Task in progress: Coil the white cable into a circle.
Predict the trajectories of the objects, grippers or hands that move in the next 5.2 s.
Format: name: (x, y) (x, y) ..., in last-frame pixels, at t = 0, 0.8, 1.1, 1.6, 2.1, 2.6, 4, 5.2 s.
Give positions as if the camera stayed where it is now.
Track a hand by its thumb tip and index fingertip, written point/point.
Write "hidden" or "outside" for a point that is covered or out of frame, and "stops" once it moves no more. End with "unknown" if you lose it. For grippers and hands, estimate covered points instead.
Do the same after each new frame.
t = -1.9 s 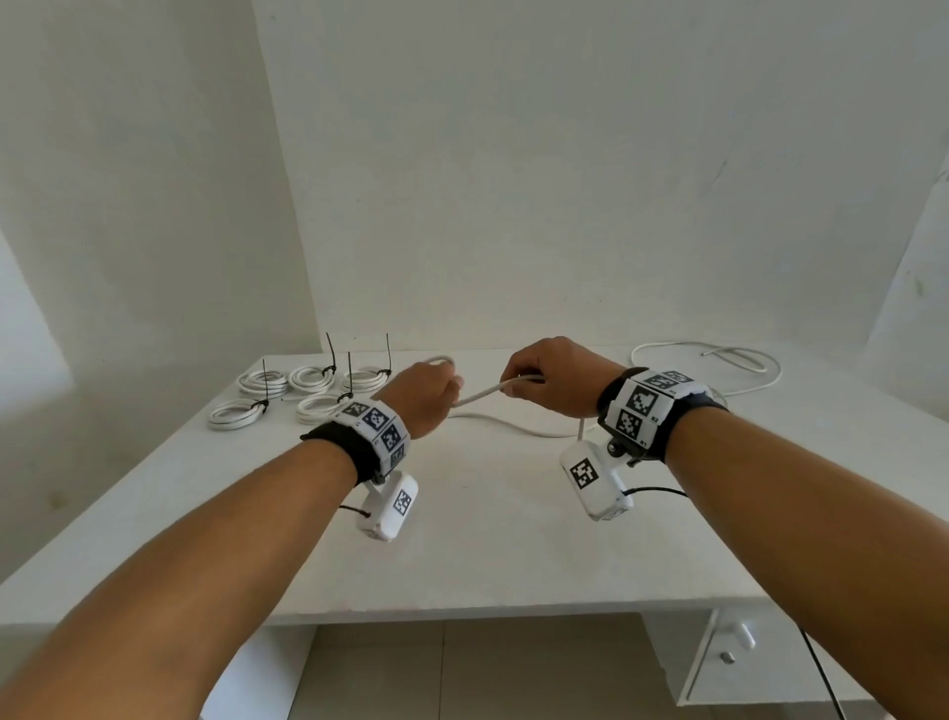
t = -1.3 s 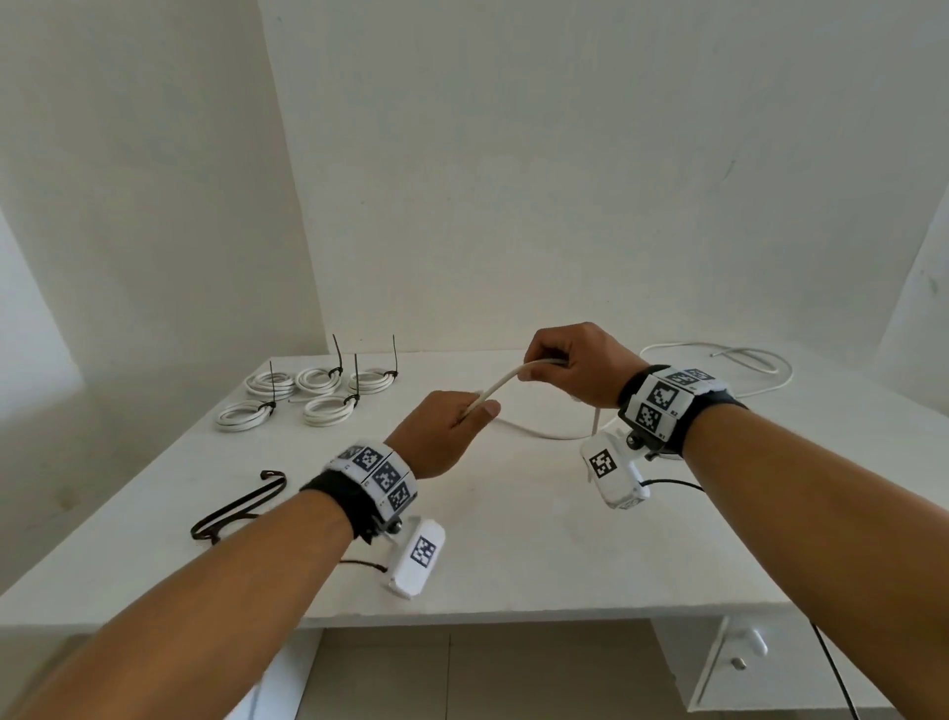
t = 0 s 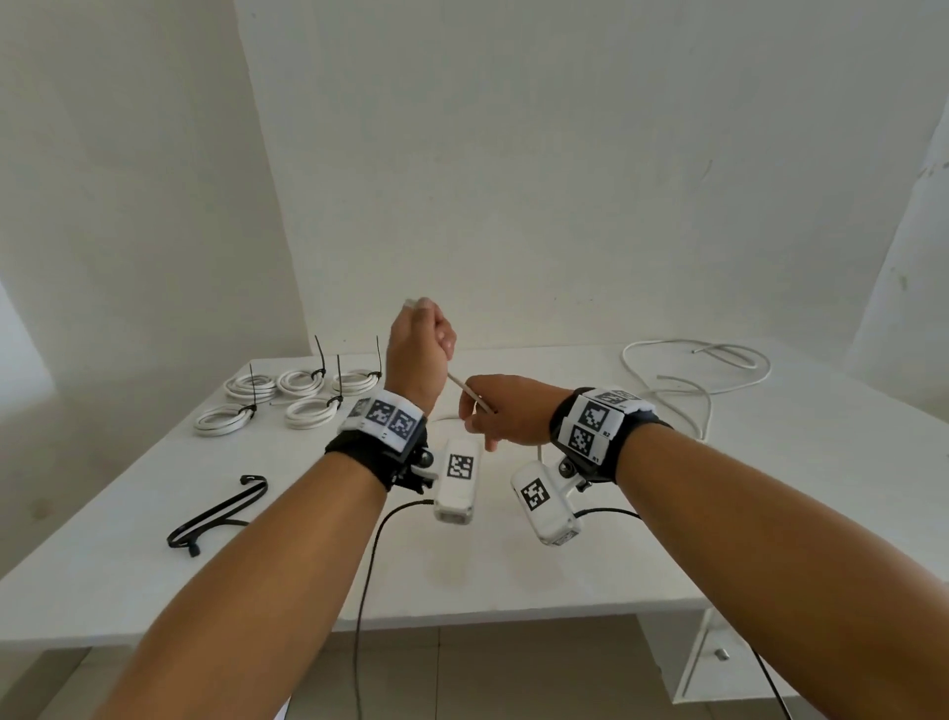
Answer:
white cable (first coiled): (466, 389) (500, 384) (496, 375) (487, 402) (484, 433) (513, 435) (494, 410) (468, 397)
left hand: (423, 305)/(438, 326) (470, 398)/(436, 434) (464, 390)/(444, 429) (462, 326)/(471, 350) (503, 368)/(497, 390) (509, 424)/(488, 455) (495, 384)/(476, 421) (423, 295)/(449, 321)
right hand: (469, 419)/(467, 419) (527, 367)/(534, 376) (517, 352)/(531, 359) (485, 393)/(482, 424) (492, 432)/(502, 444) (519, 434)/(535, 428) (493, 416)/(493, 415) (472, 401)/(492, 425)

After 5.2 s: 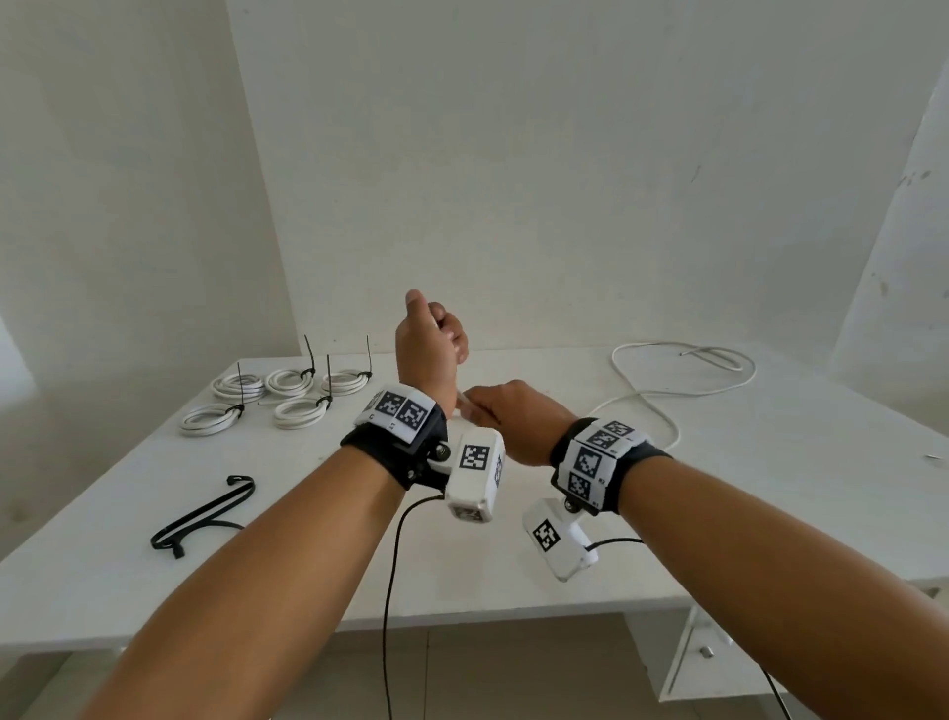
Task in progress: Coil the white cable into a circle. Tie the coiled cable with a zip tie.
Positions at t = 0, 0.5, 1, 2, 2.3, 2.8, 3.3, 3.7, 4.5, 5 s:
white cable (first coiled): (458, 396) (491, 420) (498, 385) (455, 401) (422, 412) (321, 436) (163, 469) (183, 462) (426, 410) (483, 430)
black zip tie (first): (205, 518) (205, 518) (205, 518) (205, 518) (205, 518) (205, 518) (205, 518) (234, 519) (448, 396) (474, 381)
left hand: (414, 295)/(440, 321) (494, 395)/(482, 437) (487, 366)/(455, 396) (431, 357)/(453, 381) (407, 373)/(412, 377) (294, 397)/(288, 405) (127, 444)/(113, 460) (151, 437)/(137, 453) (408, 384)/(400, 391) (476, 395)/(485, 405)
right hand: (462, 401)/(482, 425) (493, 420)/(497, 419) (507, 356)/(502, 357) (473, 380)/(453, 354) (431, 392)/(417, 365) (329, 438)/(347, 438) (253, 534)/(285, 518) (296, 514)/(314, 502) (467, 407)/(463, 415) (483, 428)/(482, 435)

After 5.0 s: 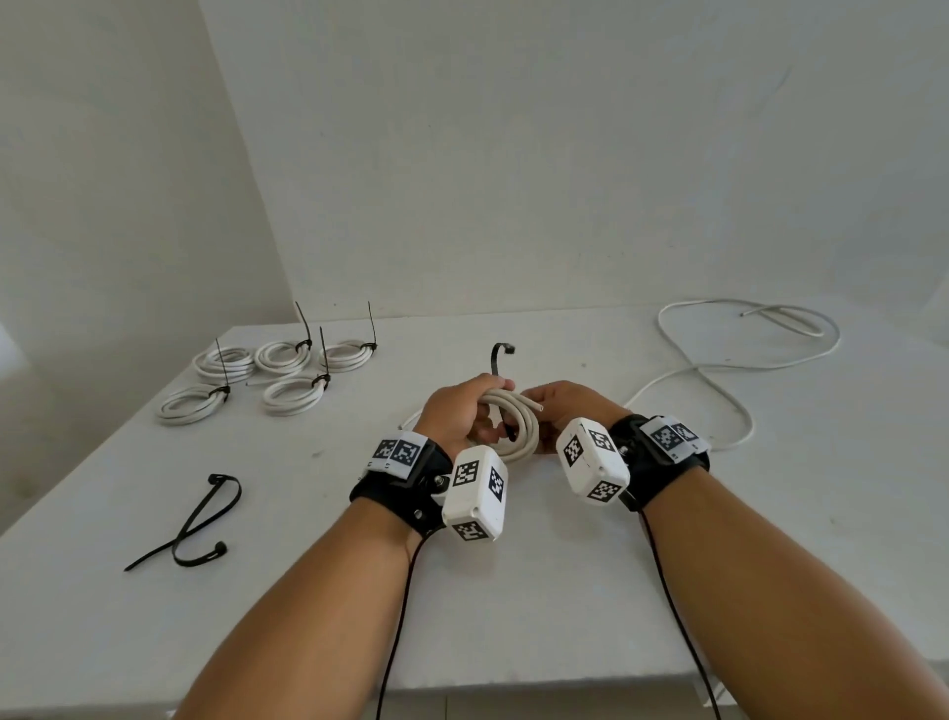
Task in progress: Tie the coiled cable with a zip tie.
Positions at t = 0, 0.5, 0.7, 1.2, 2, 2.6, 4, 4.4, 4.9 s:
white cable (first coiled): (507, 425) (484, 412) (481, 409) (491, 425) (501, 438) (490, 429) (491, 432) (495, 435) (505, 443)
black zip tie (first): (497, 374) (458, 379) (453, 385) (466, 378) (506, 395) (504, 404) (508, 409) (512, 413) (520, 409)
left hand: (498, 381)/(510, 394) (468, 376)/(471, 385) (460, 379)/(464, 389) (477, 388)/(476, 401) (513, 368)/(521, 376) (482, 382)/(482, 396) (494, 380)/(497, 386) (505, 387)/(504, 398) (519, 387)/(522, 397)
right hand: (508, 423)/(506, 427) (501, 376)/(496, 365) (481, 429)/(478, 382) (490, 387)/(493, 393) (523, 354)/(515, 366) (513, 357)/(512, 366) (513, 377)/(525, 361) (505, 379)/(518, 368) (519, 376)/(521, 381)

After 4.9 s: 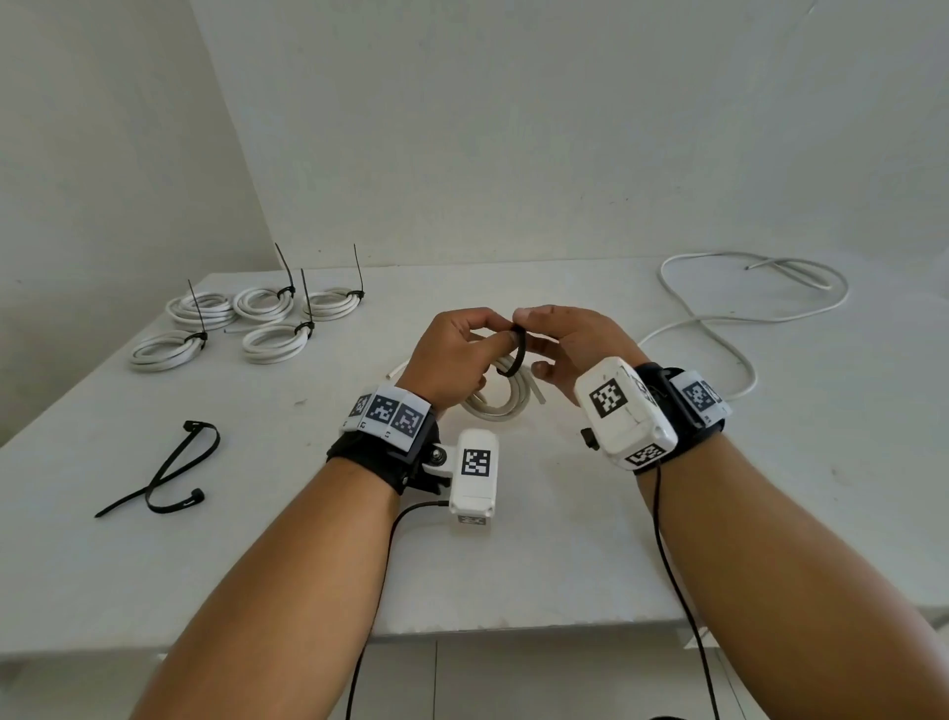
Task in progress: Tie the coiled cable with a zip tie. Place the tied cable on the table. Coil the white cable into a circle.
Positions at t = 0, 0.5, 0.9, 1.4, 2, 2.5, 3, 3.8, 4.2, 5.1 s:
white cable (first coiled): (498, 389) (531, 382) (522, 377) (524, 385) (383, 314) (374, 325) hidden hidden hidden hidden
white cable (second coiled): (727, 318) (727, 318) (727, 318) (727, 318) (727, 318) (727, 318) (727, 318) (731, 312) (735, 338) (728, 415)
black zip tie (first): (516, 350) (552, 324) (529, 330) (539, 342) (374, 277) (381, 297) (385, 299) (353, 314) stops
left hand: (515, 331)/(517, 341) (541, 357)/(546, 351) (526, 350)/(525, 347) (533, 361)/(530, 352) (390, 303)/(397, 299) (376, 334)/(371, 319) (379, 319)/(376, 322) (416, 329)/(416, 328) (408, 285)/(401, 312) (382, 240)/(396, 273)
right hand: (516, 318)/(517, 324) (570, 293)/(567, 306) (536, 314)/(528, 313) (534, 315)/(523, 328) (449, 421)/(501, 371) (437, 449)/(502, 361) (439, 451)/(504, 362) (444, 425)/(500, 365) (504, 306)/(504, 279) (448, 388)/(433, 387)

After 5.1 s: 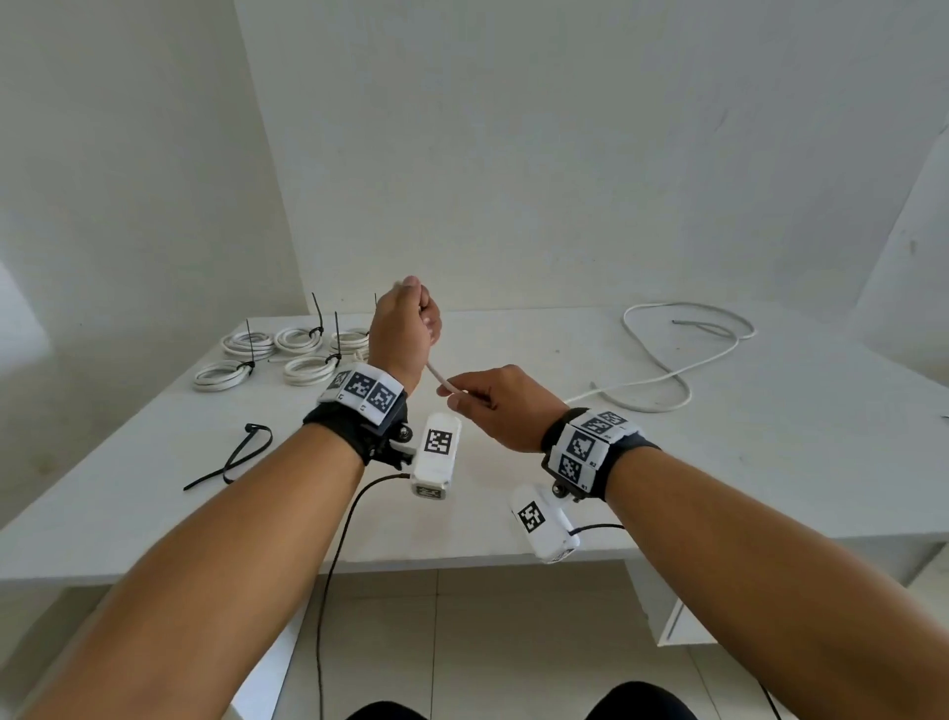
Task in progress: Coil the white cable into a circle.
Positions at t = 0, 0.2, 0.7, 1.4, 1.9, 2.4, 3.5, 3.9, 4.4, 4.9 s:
white cable (second coiled): (623, 386) (627, 384) (511, 344) (601, 403) (599, 399) (499, 389) (557, 385) (475, 417) (498, 415) (509, 362)
left hand: (411, 288)/(420, 309) (448, 317)/(444, 351) (479, 344)/(459, 398) (418, 273)/(424, 314) (446, 304)/(444, 340) (500, 374)/(485, 411) (391, 304)/(413, 317) (479, 364)/(482, 390) (512, 382)/(493, 435) (513, 326)/(502, 379)
right hand: (454, 389)/(443, 391) (461, 394)/(455, 398) (487, 354)/(497, 350) (450, 365)/(435, 391) (446, 404)/(455, 418) (508, 380)/(514, 383) (484, 403)/(496, 434) (482, 411)/(493, 421) (506, 395)/(518, 389) (523, 341)/(503, 341)

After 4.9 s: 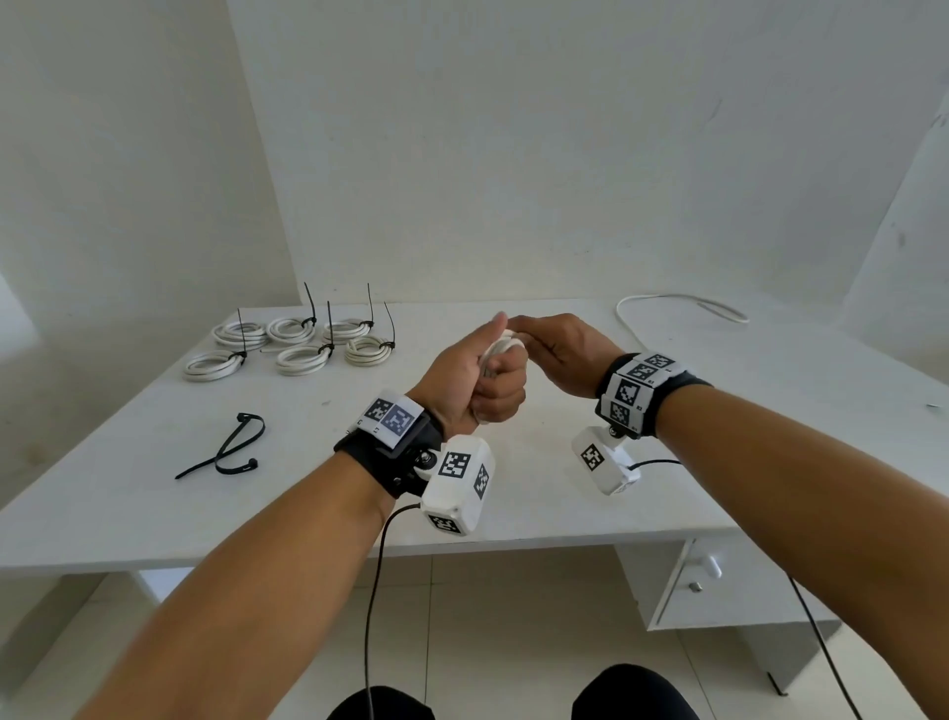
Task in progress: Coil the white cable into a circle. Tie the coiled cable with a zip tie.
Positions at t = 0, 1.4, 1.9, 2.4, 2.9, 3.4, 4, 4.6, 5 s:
white cable (second coiled): (501, 350) (489, 349) (494, 347) (483, 363) (421, 360) (215, 382) (116, 428) (292, 379) (438, 374)
black zip tie (second): (224, 450) (224, 450) (224, 450) (224, 450) (224, 450) (217, 456) (208, 462) (361, 351) (444, 336)
left hand: (505, 314)/(494, 367) (512, 348)/(479, 370) (485, 314)/(463, 356) (481, 296)/(453, 354) (404, 305)/(407, 325) (189, 352)/(181, 371) (90, 403)/(72, 423) (282, 339)/(266, 359) (431, 338)/(417, 349)
right hand: (515, 329)/(495, 330) (507, 337)/(505, 336) (497, 344)/(479, 317) (502, 331)/(481, 315) (437, 335)/(427, 314) (300, 401)/(291, 411) (220, 446)/(213, 453) (373, 329)/(377, 328) (439, 345)/(439, 343)

